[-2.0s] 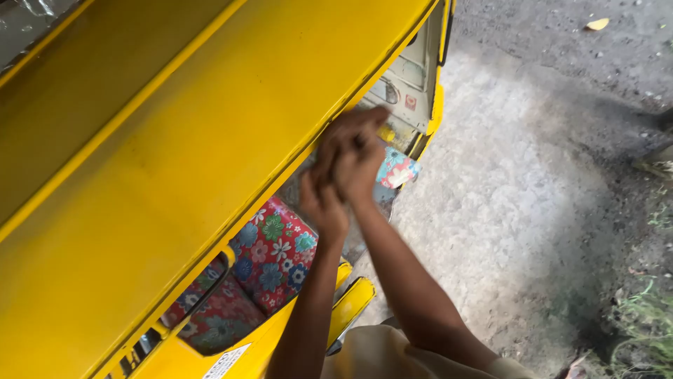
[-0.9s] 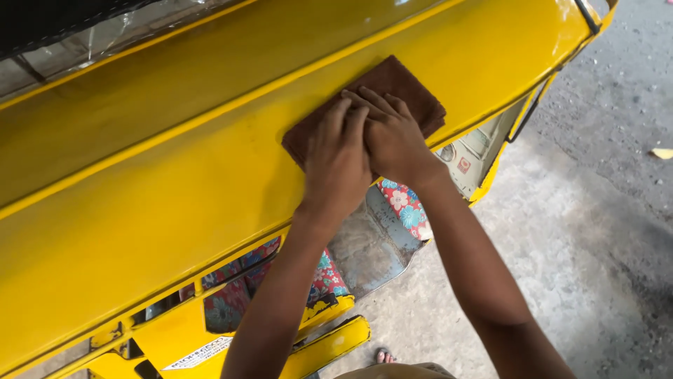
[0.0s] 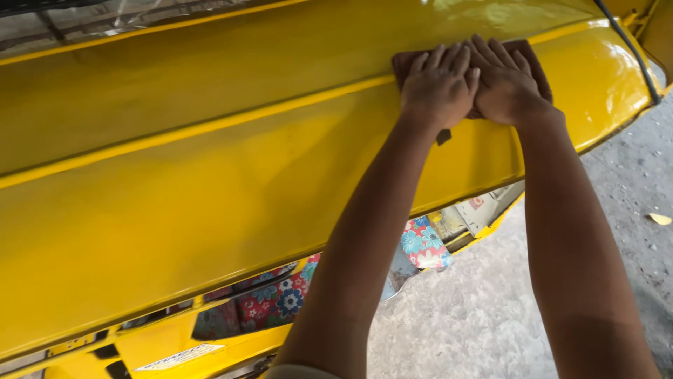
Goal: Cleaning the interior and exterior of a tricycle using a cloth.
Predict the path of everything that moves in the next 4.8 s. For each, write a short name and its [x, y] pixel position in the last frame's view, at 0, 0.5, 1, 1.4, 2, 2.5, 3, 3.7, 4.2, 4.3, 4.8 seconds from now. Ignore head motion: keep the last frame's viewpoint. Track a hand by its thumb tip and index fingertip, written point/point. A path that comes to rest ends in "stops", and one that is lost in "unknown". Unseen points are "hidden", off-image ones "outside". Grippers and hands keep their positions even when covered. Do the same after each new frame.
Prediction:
brown cleaning cloth: [473, 81] [355, 110] [238, 129] [353, 129] [493, 99] [527, 84] [525, 89] [518, 95] [498, 51] [488, 47] [479, 48]
left hand: [476, 73]/[464, 45] [353, 106]/[346, 78] [232, 133]/[225, 104] [354, 131]/[348, 98] [501, 92]/[496, 65] [530, 76]/[520, 54] [529, 86]/[518, 62] [522, 94]/[511, 68] [505, 42]/[488, 29] [494, 40]/[478, 24] [481, 43]/[466, 26]
right hand: [469, 84]/[467, 44] [359, 108]/[355, 71] [238, 132]/[233, 97] [349, 133]/[354, 93] [498, 94]/[505, 61] [529, 79]/[529, 52] [523, 85]/[528, 50] [513, 96]/[518, 58] [489, 67]/[481, 34] [484, 46]/[479, 19] [479, 45]/[472, 19]

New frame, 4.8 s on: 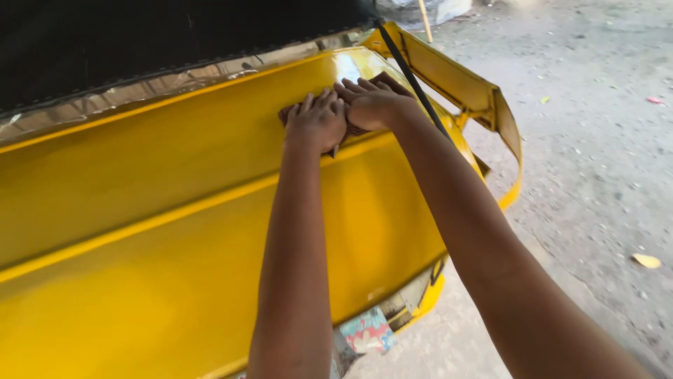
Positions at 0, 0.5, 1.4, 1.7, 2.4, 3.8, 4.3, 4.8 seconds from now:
brown cleaning cloth: [346, 108] [329, 141] [316, 143] [299, 127] [289, 115] outside outside outside
left hand: [338, 104]/[332, 89] [323, 140]/[316, 117] [307, 154]/[304, 123] [285, 126]/[285, 103] [274, 120]/[273, 100] outside outside outside
right hand: [341, 106]/[338, 83] [324, 142]/[325, 109] [305, 144]/[307, 109] [288, 120]/[291, 97] [276, 116]/[281, 91] outside outside outside

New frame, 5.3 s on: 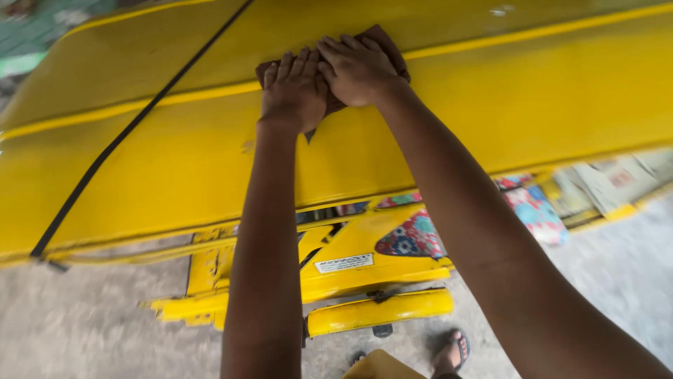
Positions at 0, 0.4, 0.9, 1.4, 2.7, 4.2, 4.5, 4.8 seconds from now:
brown cleaning cloth: [332, 72] [467, 66] [609, 78] outside outside outside outside outside
left hand: [320, 75]/[311, 47] [457, 77]/[459, 38] [596, 81]/[611, 41] outside [672, 60]/outside outside outside outside
right hand: [320, 65]/[322, 39] [463, 62]/[471, 30] [609, 70]/[630, 34] outside outside outside outside outside

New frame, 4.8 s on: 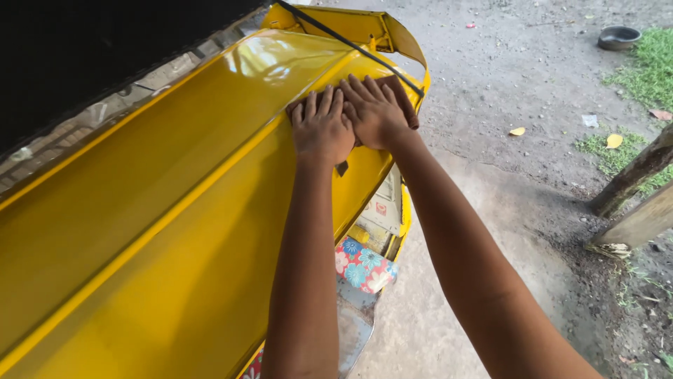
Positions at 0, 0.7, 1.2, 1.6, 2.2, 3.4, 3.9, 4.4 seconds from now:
brown cleaning cloth: [353, 111] [254, 198] [260, 191] [314, 108] [342, 91] [245, 165] [295, 120] [331, 92]
left hand: [343, 117]/[337, 90] [243, 202]/[236, 171] [252, 196]/[247, 164] [307, 112]/[299, 83] unknown
right hand: [345, 111]/[343, 83] [244, 199]/[245, 161] [252, 191]/[254, 155] [309, 109]/[310, 77] [336, 85]/[334, 73] [233, 162]/[232, 129] [286, 124]/[281, 99] [323, 87]/[316, 64]

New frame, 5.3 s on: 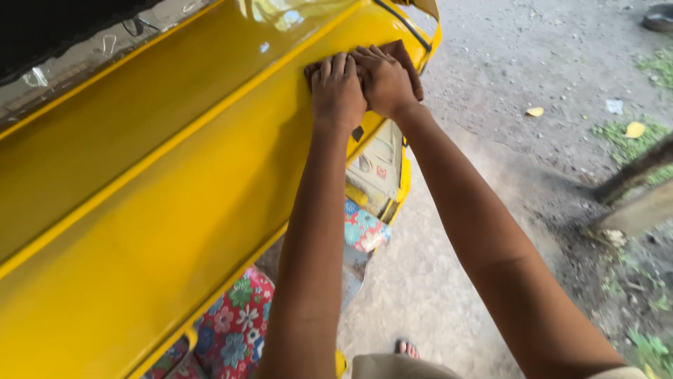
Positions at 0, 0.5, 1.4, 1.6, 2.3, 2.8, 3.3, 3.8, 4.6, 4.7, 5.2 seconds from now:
brown cleaning cloth: [365, 78] [419, 174] [422, 214] [403, 200] [348, 166] [337, 177] [303, 148] [333, 133] [340, 127] [331, 118] [359, 136]
left hand: [359, 82]/[351, 56] [438, 154]/[434, 136] [405, 216]/[399, 210] [381, 196]/[378, 190] [334, 153]/[335, 148] [324, 147]/[317, 144] [294, 128]/[294, 125] [320, 127]/[327, 113] [324, 106]/[331, 109] [318, 104]/[322, 102] [348, 130]/[353, 115]
right hand: [358, 69]/[352, 48] [434, 170]/[436, 159] [444, 221]/[449, 218] [422, 213]/[428, 209] [360, 178]/[366, 173] [360, 202]/[362, 202] unknown

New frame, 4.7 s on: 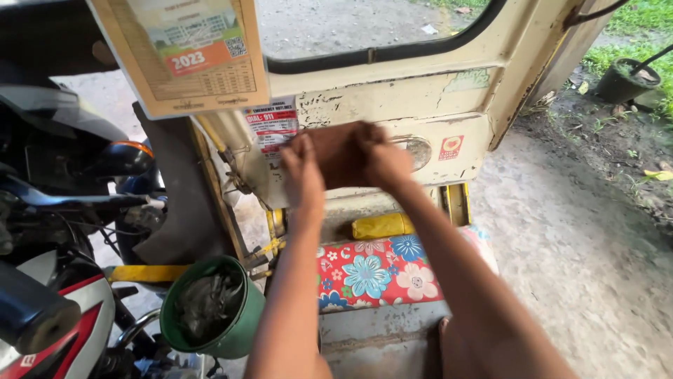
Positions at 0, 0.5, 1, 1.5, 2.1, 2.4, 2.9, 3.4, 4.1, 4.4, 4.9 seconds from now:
brown cleaning cloth: [335, 156] [406, 143] [370, 153] [376, 150] [352, 159] [354, 150] [406, 149] [351, 153] [373, 153] [336, 158] [404, 152]
left hand: [312, 144]/[302, 143] [374, 152]/[370, 123] [341, 168]/[342, 138] [351, 164]/[341, 135] [328, 170]/[324, 142] [331, 164]/[323, 137] [375, 159]/[377, 134] [331, 168]/[319, 142] [349, 162]/[343, 134] [321, 170]/[307, 143] [377, 157]/[371, 128]
right hand: [375, 159]/[361, 136] [428, 155]/[428, 115] [395, 154]/[388, 131] [400, 157]/[396, 131] [383, 160]/[375, 135] [388, 148]/[379, 127] [426, 154]/[429, 129] [380, 156]/[371, 129] [401, 161]/[397, 131] [357, 169]/[354, 134] [428, 166]/[424, 128]

